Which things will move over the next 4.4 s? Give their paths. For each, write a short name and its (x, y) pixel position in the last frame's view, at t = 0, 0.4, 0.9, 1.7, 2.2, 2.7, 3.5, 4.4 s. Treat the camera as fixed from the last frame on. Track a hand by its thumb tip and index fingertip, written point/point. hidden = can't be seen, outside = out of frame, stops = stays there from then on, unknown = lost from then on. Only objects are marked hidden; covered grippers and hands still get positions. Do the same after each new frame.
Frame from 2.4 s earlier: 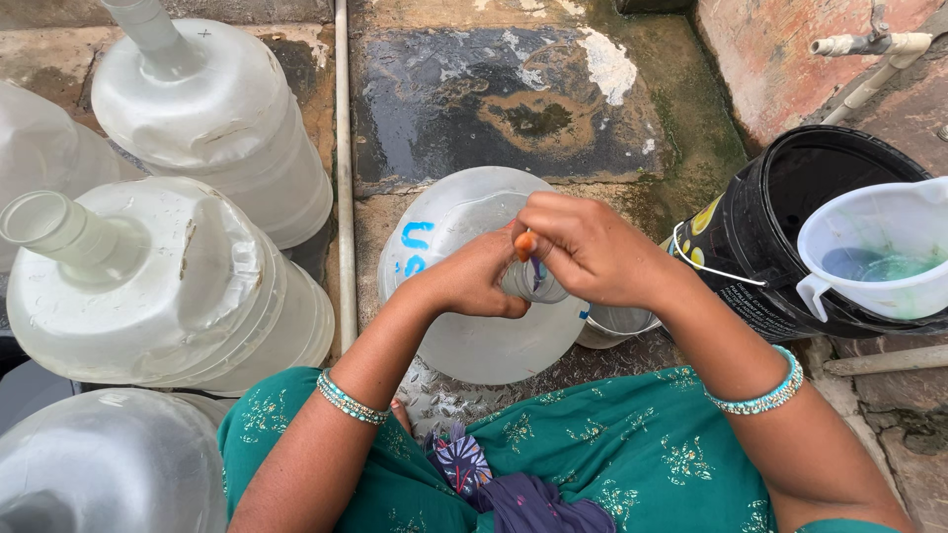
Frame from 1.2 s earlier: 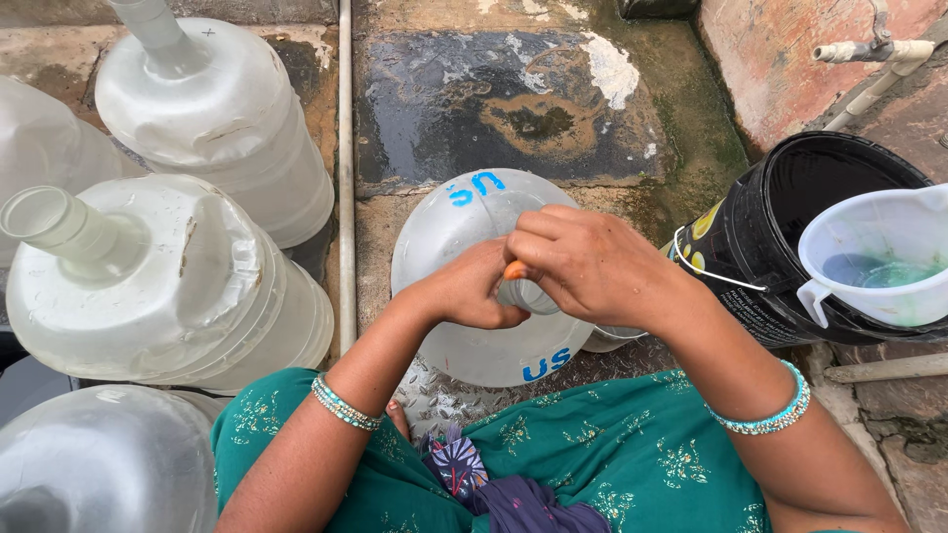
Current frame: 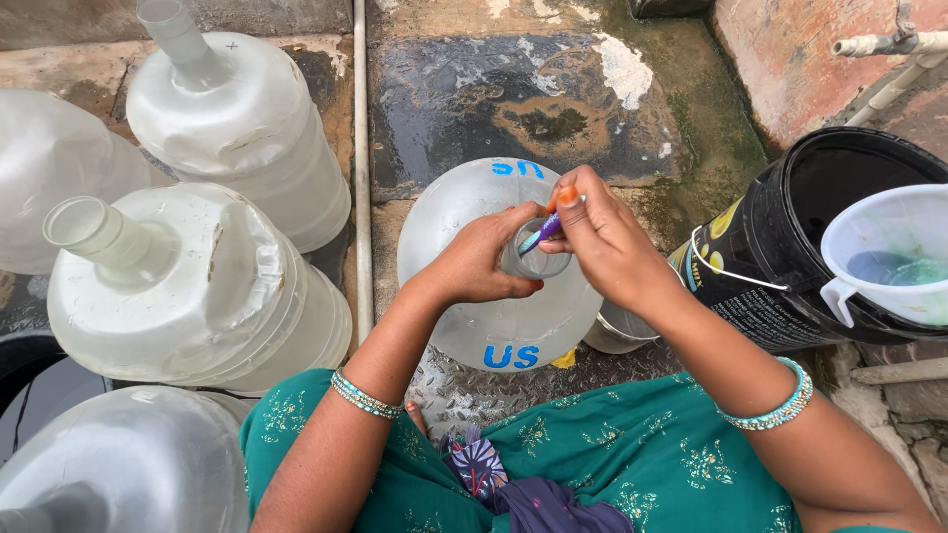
purple and teal toothbrush: (544, 231) (550, 222) (540, 237) (582, 224) (574, 233) (553, 229) (592, 222) (538, 238)
left hand: (536, 290)/(550, 214) (532, 285)/(539, 220) (535, 287)/(548, 210) (530, 285)/(546, 221) (530, 285)/(545, 224) (551, 270)/(532, 199) (563, 284)/(545, 209) (531, 293)/(548, 218)
right hand: (566, 186)/(556, 198) (569, 189)/(556, 202) (537, 203)/(537, 220) (628, 178)/(611, 204) (606, 202)/(604, 224) (558, 202)/(566, 222) (616, 177)/(608, 204) (546, 196)/(548, 220)

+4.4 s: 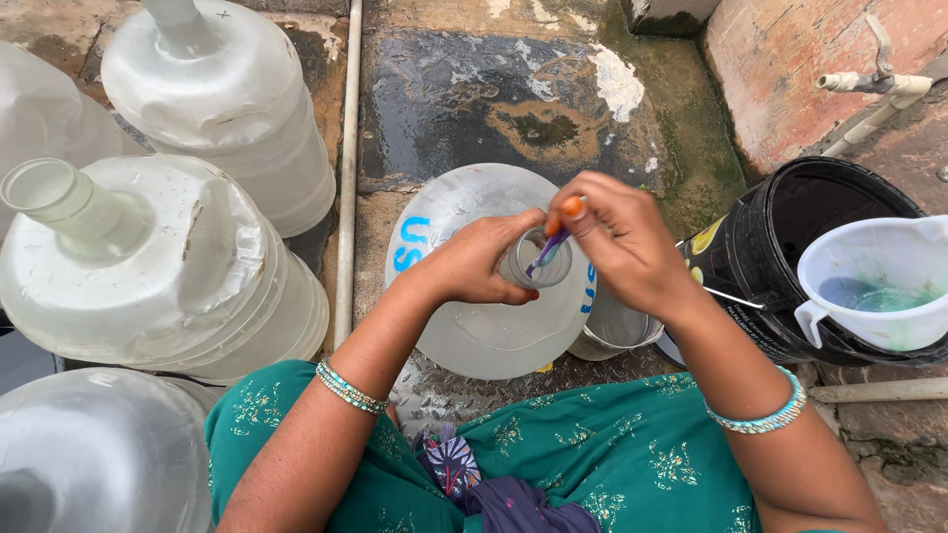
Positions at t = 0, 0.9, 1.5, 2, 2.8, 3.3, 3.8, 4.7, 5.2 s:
purple and teal toothbrush: (551, 246) (553, 254) (574, 248) (578, 242) (553, 266) (562, 259) (547, 267) (585, 235) (564, 252)
left hand: (531, 299)/(553, 225) (545, 294)/(542, 220) (539, 293)/(546, 222) (537, 289)/(545, 218) (539, 311)/(550, 251) (564, 305)/(556, 236) (531, 305)/(557, 241) (533, 298)/(561, 237) (528, 288)/(552, 230)
right hand: (565, 204)/(560, 228) (555, 218)/(555, 237) (611, 208)/(595, 226) (621, 205)/(603, 228) (554, 232)/(553, 247) (559, 223)/(564, 241) (543, 238)/(540, 241) (605, 207)/(587, 220) (585, 239)/(570, 236)

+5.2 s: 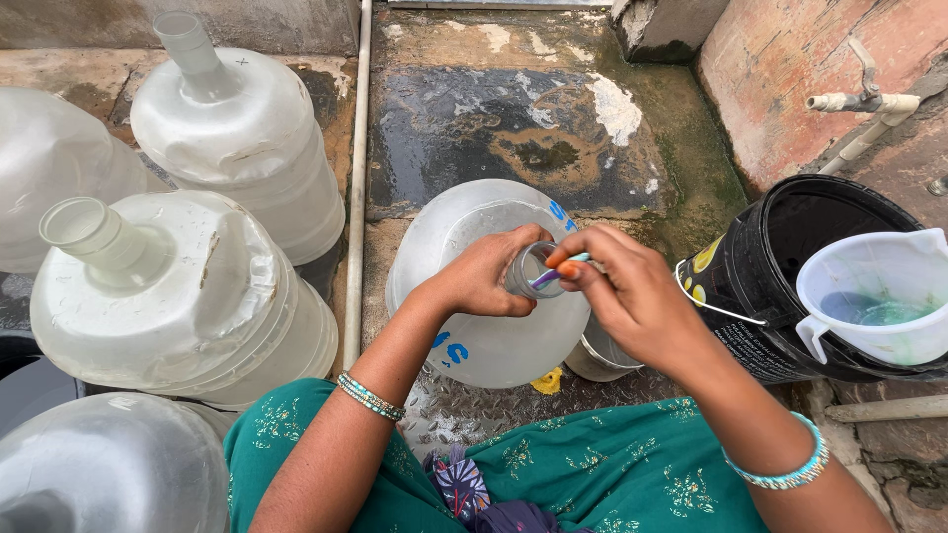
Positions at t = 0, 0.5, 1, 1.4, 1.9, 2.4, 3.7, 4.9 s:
clear water jug with blue US lettering: (489, 284) (498, 288) (497, 285) (497, 284) (479, 274) (506, 307) (494, 268) (499, 285)
purple and teal toothbrush: (555, 272) (577, 256) (576, 250) (612, 241) (563, 237) (556, 304) (555, 242) (572, 243)
left hand: (526, 308)/(547, 251) (538, 316)/(560, 258) (541, 313)/(557, 250) (541, 312)/(555, 251) (543, 279)/(530, 224) (534, 350)/(564, 300) (538, 270)/(513, 210) (543, 295)/(535, 236)
right hand: (574, 259)/(561, 257) (602, 231)/(588, 233) (601, 220)/(583, 228) (683, 180)/(650, 197) (611, 221)/(592, 227) (560, 284)/(552, 289) (601, 217)/(572, 227) (606, 196)/(576, 218)

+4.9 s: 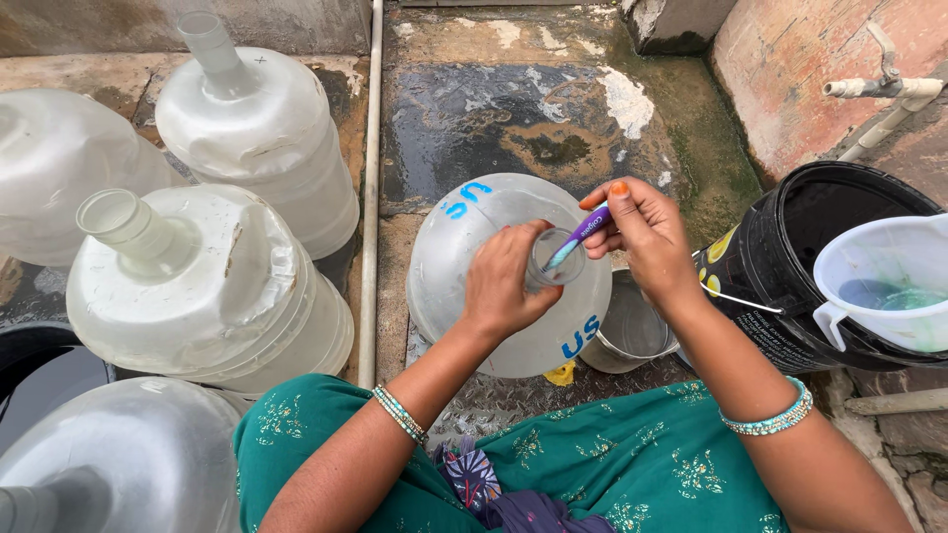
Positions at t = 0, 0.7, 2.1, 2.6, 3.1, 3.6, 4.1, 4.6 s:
clear water jug with blue US lettering: (510, 275) (494, 283) (494, 278) (492, 276) (498, 274) (487, 272) (502, 282) (506, 280)
purple and teal toothbrush: (582, 232) (565, 259) (602, 232) (601, 246) (591, 244) (540, 249) (566, 255) (572, 254)
left hand: (553, 286)/(546, 226) (524, 312)/(555, 252) (537, 307)/(568, 249) (535, 304)/(562, 245) (555, 300)/(556, 224) (532, 286)/(528, 223) (548, 311)/(563, 243) (550, 310)/(566, 245)
right hand: (616, 185)/(586, 208) (595, 221)/(572, 242) (660, 182)/(628, 204) (672, 196)/(637, 217) (645, 199)/(618, 222) (565, 250)/(550, 247) (585, 227)/(574, 233) (589, 222)/(581, 226)

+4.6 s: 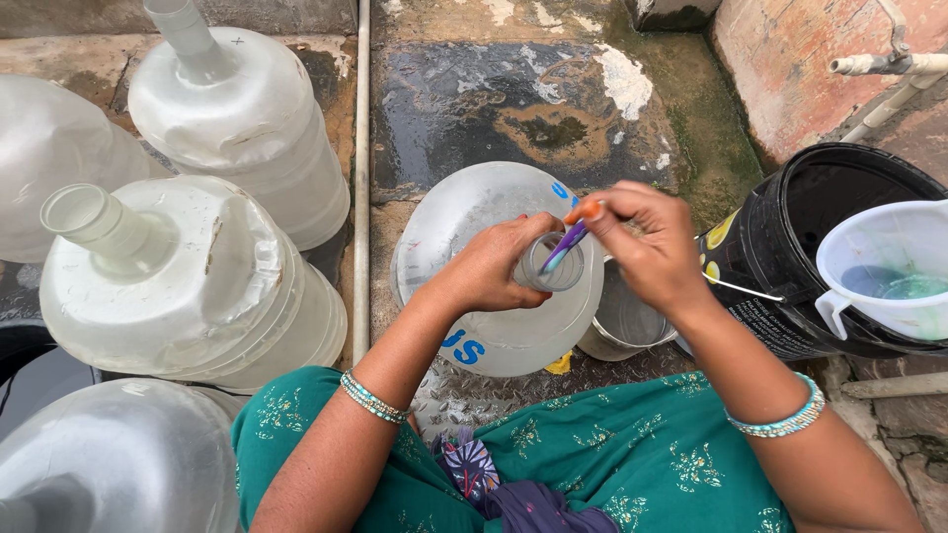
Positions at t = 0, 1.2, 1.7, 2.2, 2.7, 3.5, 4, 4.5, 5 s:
purple and teal toothbrush: (566, 243) (623, 245) (631, 251) (623, 250) (633, 251) (565, 253) (571, 255) (571, 259) (563, 278)
left hand: (543, 300)/(560, 233) (544, 280)/(547, 214) (546, 309)/(576, 244) (538, 298)/(565, 235) (556, 290)/(553, 226) (544, 301)/(557, 229) (544, 301)/(557, 232) (546, 304)/(561, 239) (543, 306)/(559, 240)
right hand: (583, 209)/(575, 213) (675, 218)/(655, 220) (701, 196)/(667, 220) (700, 209)/(667, 218) (707, 213)/(671, 227) (586, 211)/(572, 228) (585, 213)/(574, 231) (577, 222)/(570, 237) (569, 255)/(573, 264)

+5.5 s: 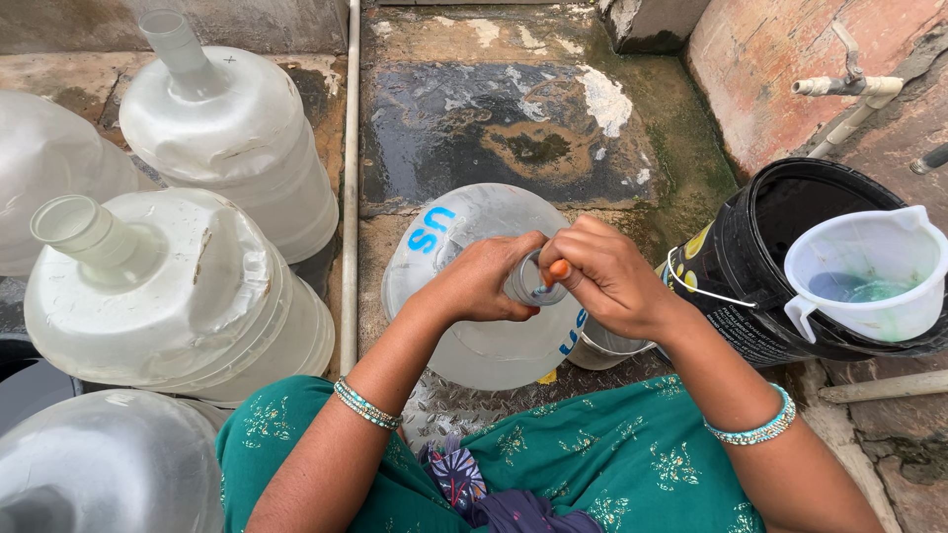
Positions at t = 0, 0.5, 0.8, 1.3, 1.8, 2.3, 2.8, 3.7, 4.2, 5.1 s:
purple and teal toothbrush: (544, 284) (573, 287) (595, 290) (612, 285) (597, 296) (601, 300) (604, 290) (548, 274) (570, 270) (548, 279)
left hand: (527, 314)/(543, 253) (533, 320)/(548, 261) (530, 317)/(551, 255) (530, 314)/(550, 254) (528, 318)/(551, 257) (532, 326)/(560, 269) (532, 318)/(555, 254) (519, 312)/(552, 252) (525, 313)/(556, 257) (532, 327)/(562, 270)
right hand: (547, 267)/(554, 276) (538, 280)/(551, 283) (646, 303)/(646, 317) (666, 331)/(668, 326) (656, 355)/(649, 339) (685, 355)/(660, 343) (721, 347)/(676, 339) (566, 260)/(569, 275) (595, 265)/(610, 279) (546, 278)/(570, 275)

